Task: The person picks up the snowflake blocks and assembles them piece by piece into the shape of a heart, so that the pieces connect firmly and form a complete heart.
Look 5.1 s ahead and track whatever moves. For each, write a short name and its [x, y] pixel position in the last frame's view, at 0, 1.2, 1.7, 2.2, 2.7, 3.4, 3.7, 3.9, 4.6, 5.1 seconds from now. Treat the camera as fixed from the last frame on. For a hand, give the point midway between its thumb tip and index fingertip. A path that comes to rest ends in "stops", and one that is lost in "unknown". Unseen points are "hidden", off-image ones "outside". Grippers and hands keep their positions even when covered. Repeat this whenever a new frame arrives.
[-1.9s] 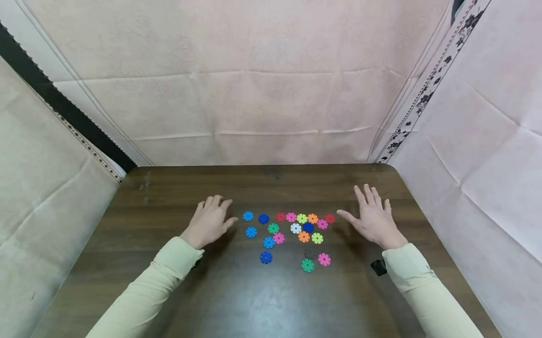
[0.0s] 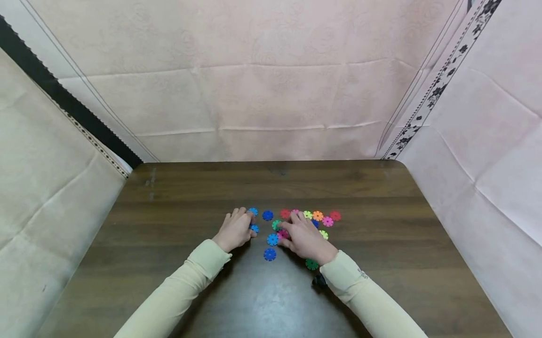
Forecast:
light blue snowflake block: [254, 229] [256, 205] [257, 203] [272, 205] [279, 206] [279, 207] [279, 208] [279, 208] [281, 207] [284, 198]
light blue snowflake block: [273, 239] [274, 238] [279, 229] [289, 199] [292, 200] [289, 203] [288, 204] [288, 204] [290, 204] [294, 199]
left hand: [252, 230] [256, 206] [257, 203] [272, 202] [280, 202] [280, 204] [279, 205] [278, 203] [282, 203] [280, 198]
right hand: [275, 236] [273, 240] [276, 231] [287, 202] stops

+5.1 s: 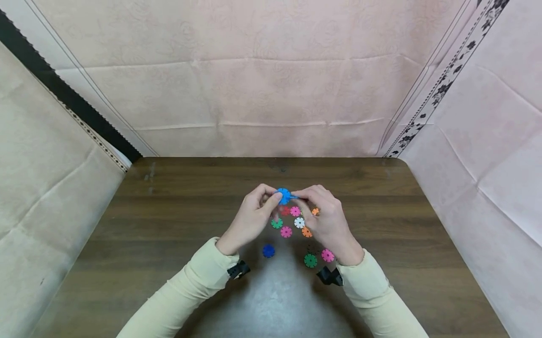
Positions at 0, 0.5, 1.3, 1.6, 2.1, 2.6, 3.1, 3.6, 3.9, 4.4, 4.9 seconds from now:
light blue snowflake block: [284, 196] [271, 192] [274, 191] [271, 192] [273, 194] [274, 194] [275, 196] [277, 197] [276, 197] [276, 197] [281, 197]
light blue snowflake block: [294, 197] [279, 200] [270, 203] [267, 205] [267, 208] [269, 207] [269, 209] [271, 210] [270, 210] [271, 210] [276, 209]
orange snowflake block: [307, 232] [307, 232] [307, 231] [306, 230] [307, 232] [303, 218] [295, 202] [289, 200] [287, 201] [286, 202] [290, 200]
right hand: [290, 201] [302, 219] [307, 237] [308, 238] [307, 238] [301, 220] [293, 205] [289, 204] stops

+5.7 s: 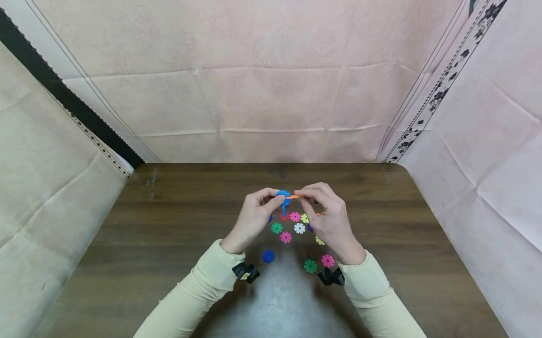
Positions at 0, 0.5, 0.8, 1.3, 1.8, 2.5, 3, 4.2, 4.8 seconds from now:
light blue snowflake block: [284, 197] [264, 182] [257, 178] [256, 179] [256, 180] [267, 185] [273, 186] [288, 192] [288, 191]
light blue snowflake block: [285, 207] [273, 192] [268, 185] [268, 184] [269, 180] [280, 182] [284, 182] [296, 187] [297, 187]
orange snowflake block: [293, 197] [272, 173] [263, 168] [259, 167] [254, 168] [262, 174] [264, 181] [277, 188] [277, 186]
yellow-green snowflake block: [319, 240] [319, 240] [319, 240] [319, 240] [321, 238] [312, 195] [313, 183] [305, 181] [302, 178]
left hand: [284, 197] [266, 184] [258, 177] [255, 180] [257, 181] [266, 181] [272, 185] [288, 191] [290, 188]
right hand: [294, 198] [299, 197] [311, 218] [318, 236] [322, 241] [310, 195] [312, 179] [305, 175] [304, 175]

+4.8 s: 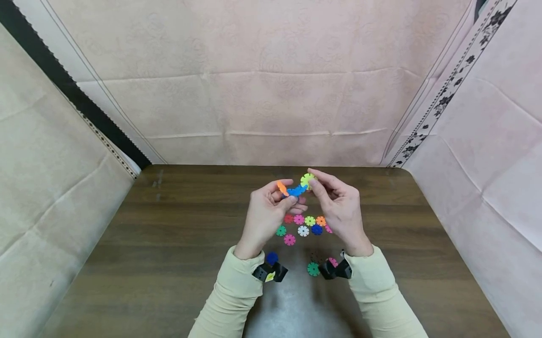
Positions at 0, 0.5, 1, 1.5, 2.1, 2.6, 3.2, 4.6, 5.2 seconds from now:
light blue snowflake block: [293, 192] [291, 194] [288, 207] [280, 206] [276, 204] [275, 206] [274, 205] [279, 210] [276, 207]
light blue snowflake block: [302, 189] [300, 191] [295, 197] [284, 194] [280, 194] [279, 195] [279, 194] [284, 199] [280, 195]
orange snowflake block: [282, 188] [280, 190] [273, 196] [262, 196] hidden hidden hidden hidden hidden
yellow-green snowflake block: [307, 180] [305, 182] [301, 185] [290, 184] [286, 183] [285, 184] [284, 185] [290, 187] [285, 185]
pink snowflake block: [329, 228] [329, 228] [329, 228] [329, 228] [331, 227] [331, 223] [303, 195] [303, 196] [298, 191]
left hand: [295, 190] [294, 192] [294, 187] [285, 186] [281, 182] [280, 184] [278, 183] [286, 183] [280, 181]
right hand: [309, 177] [307, 178] [305, 183] [325, 203] [329, 228] [326, 223] [304, 198] [299, 199] [301, 219]

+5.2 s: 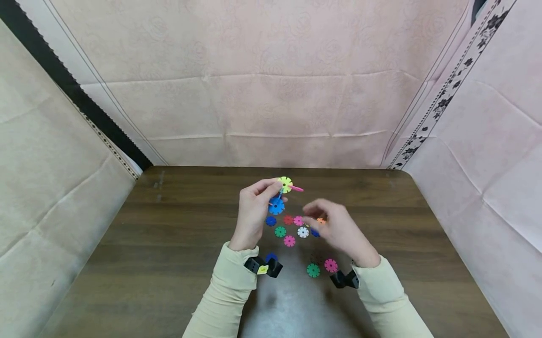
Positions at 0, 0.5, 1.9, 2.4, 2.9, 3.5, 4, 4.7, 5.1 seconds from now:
green snowflake block: [313, 270] [312, 268] [308, 200] stops
right hand: [301, 220] [307, 265] [308, 200] stops

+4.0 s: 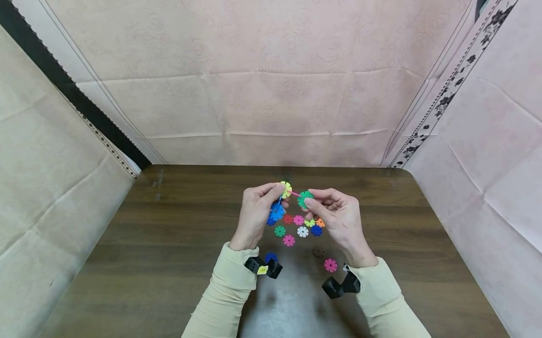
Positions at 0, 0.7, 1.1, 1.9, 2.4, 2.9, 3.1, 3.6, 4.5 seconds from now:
light blue snowflake block: [277, 212] [279, 210] [276, 212] [271, 207] [271, 208] [268, 203] [267, 204] [269, 209] [273, 212]
light blue snowflake block: [280, 201] [282, 199] [281, 200] [275, 196] [273, 197] [269, 192] [268, 193] [271, 198] [273, 200]
yellow-green snowflake block: [285, 190] [287, 187] [287, 189] [279, 185] [274, 186] [269, 182] [268, 183] [272, 186] [274, 189]
pink snowflake block: [296, 194] [297, 191] [295, 195] [289, 188] [284, 187] [280, 183] [280, 184] [283, 187] [285, 188]
green snowflake block: [306, 200] [307, 198] [305, 201] [299, 192] [294, 187] [289, 183] [289, 184] [293, 189] [296, 189]
pink snowflake block: [330, 266] [330, 266] [330, 266] [330, 266] [330, 264] [329, 259] [317, 233] [303, 199] [305, 199]
left hand: [285, 187] [286, 184] [286, 187] [278, 182] [274, 185] [267, 182] [267, 181] [272, 182] [276, 185]
right hand: [306, 198] [307, 196] [304, 199] [311, 199] [327, 265] [327, 259] [316, 239] [303, 205] [303, 205]

